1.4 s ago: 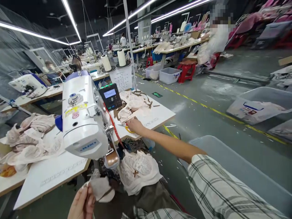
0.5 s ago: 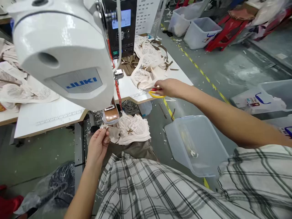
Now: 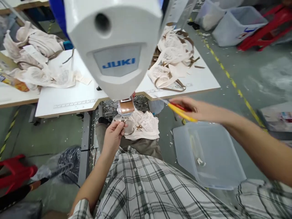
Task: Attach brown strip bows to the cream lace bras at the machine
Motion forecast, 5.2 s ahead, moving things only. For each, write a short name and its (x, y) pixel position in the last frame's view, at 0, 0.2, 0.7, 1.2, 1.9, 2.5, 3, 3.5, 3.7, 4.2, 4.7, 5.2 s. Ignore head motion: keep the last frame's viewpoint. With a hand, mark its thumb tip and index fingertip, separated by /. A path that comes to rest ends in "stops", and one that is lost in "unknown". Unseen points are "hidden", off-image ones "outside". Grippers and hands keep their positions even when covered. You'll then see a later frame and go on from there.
scissors with yellow and red handles: (176, 108) (153, 137) (142, 132) (141, 132) (142, 134) (142, 134) (138, 134) (136, 134) (137, 135) (143, 133) (150, 92) (148, 83)
cream lace bra with brown straps: (136, 125) (132, 124) (132, 123) (132, 121) (131, 122) (131, 123) (130, 122) (130, 121) (130, 122) (131, 125) (128, 126) (124, 128)
left hand: (124, 123)/(124, 125) (125, 125)/(126, 127) (125, 128)/(127, 126) (125, 128)/(127, 127) (125, 131)/(127, 132) (123, 129)/(125, 131) (124, 131)/(125, 130) (123, 131)/(126, 131) (123, 131)/(126, 131) (121, 130)/(122, 131) (106, 131)/(104, 127) (104, 124)/(103, 129)
right hand: (175, 115)/(167, 105) (159, 148)/(149, 129) (146, 144)/(138, 127) (140, 135)/(136, 125) (139, 138)/(136, 127) (142, 138)/(139, 127) (138, 139)/(135, 127) (136, 139)/(133, 127) (136, 139)/(133, 128) (143, 136)/(139, 125) (150, 94)/(152, 87) (133, 97)/(130, 104)

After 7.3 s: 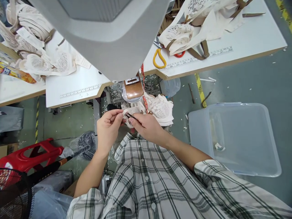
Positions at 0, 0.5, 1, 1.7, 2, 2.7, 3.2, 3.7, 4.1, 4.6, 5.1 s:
small black thread snips on a red ribbon: (131, 117) (133, 115) (159, 100) (135, 118) (131, 113) hidden hidden hidden hidden hidden hidden
cream lace bra with brown straps: (139, 111) (140, 107) (136, 116) (133, 112) (133, 110) (134, 116) (124, 129) (120, 135) (139, 134) (151, 127) (152, 121)
left hand: (122, 113)/(123, 112) (123, 115)/(124, 112) (117, 112)/(118, 111) (118, 113)/(119, 112) (119, 113)/(120, 111) (118, 114)/(119, 112) (100, 132)/(102, 133) (124, 126)/(127, 118) (133, 128)/(130, 127) (148, 116)/(147, 120) (145, 118)/(146, 120)
right hand: (130, 119)/(133, 126) (128, 115)/(130, 116) (147, 107)/(152, 108) (128, 119)/(129, 119) (123, 115)/(126, 117) (143, 113)/(148, 98) (135, 118)/(138, 119) (130, 118)/(131, 119) (141, 97)/(139, 113) (172, 94)/(174, 90) (152, 112)/(151, 116)

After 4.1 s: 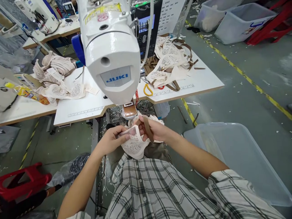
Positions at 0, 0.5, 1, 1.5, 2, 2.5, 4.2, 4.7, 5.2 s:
cream lace bra with brown straps: (136, 141) (144, 136) (145, 132) (145, 135) (145, 135) (145, 136) (139, 116) stops
left hand: (131, 136)/(129, 137) (141, 127)/(141, 131) (140, 129)/(141, 132) (140, 129)/(140, 135) (142, 129)/(142, 136) (144, 124)/(143, 134) (135, 119)/(133, 109) stops
right hand: (136, 115)/(135, 126) (155, 113)/(156, 110) (144, 125)/(144, 128) (149, 124)/(151, 128) (150, 119)/(151, 125) (143, 120)/(140, 121) unknown

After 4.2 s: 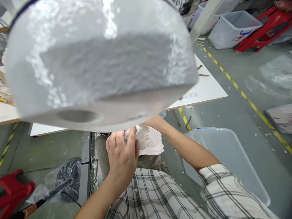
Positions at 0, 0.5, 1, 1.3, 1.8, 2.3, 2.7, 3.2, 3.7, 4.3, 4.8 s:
cream lace bra with brown straps: (141, 137) (141, 136) (139, 136) (136, 136) (132, 137) (129, 138) (151, 151) (162, 158) (161, 161) (157, 169) (147, 143)
left hand: (135, 140)/(133, 127) (136, 140)/(133, 127) (134, 143)/(132, 130) (123, 136)/(117, 127) (119, 133)/(119, 129) (114, 134)/(116, 133) (138, 148)/(142, 143) (139, 174)/(137, 188) (140, 182)/(137, 194) (151, 172)/(145, 156) (119, 147)/(121, 140)

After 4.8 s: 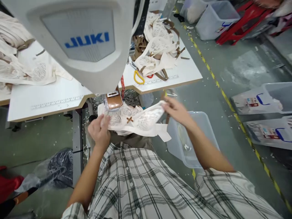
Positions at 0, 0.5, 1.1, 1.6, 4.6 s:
cream lace bra with brown straps: (153, 56) (158, 52) outside hidden (135, 49)
left hand: (107, 127)/(109, 120) (117, 136)/(119, 132) (114, 132)/(115, 130) (158, 141)/(163, 119) unknown
right hand: (163, 108)/(162, 102) (155, 57)/(156, 59) outside unknown

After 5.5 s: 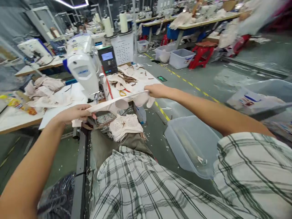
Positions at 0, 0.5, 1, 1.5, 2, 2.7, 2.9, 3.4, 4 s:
cream lace bra with brown straps: (125, 102) (115, 112) (116, 137) (119, 139) (120, 133) (112, 136) (112, 137) (115, 137) (115, 136)
right hand: (150, 93)/(146, 93) (144, 98)/(142, 99) (141, 135)/(140, 135) (140, 131)/(142, 130) (142, 123)/(146, 123) (141, 126)/(144, 125) (142, 126)/(145, 124) (142, 133)/(144, 134) (143, 131)/(146, 132)

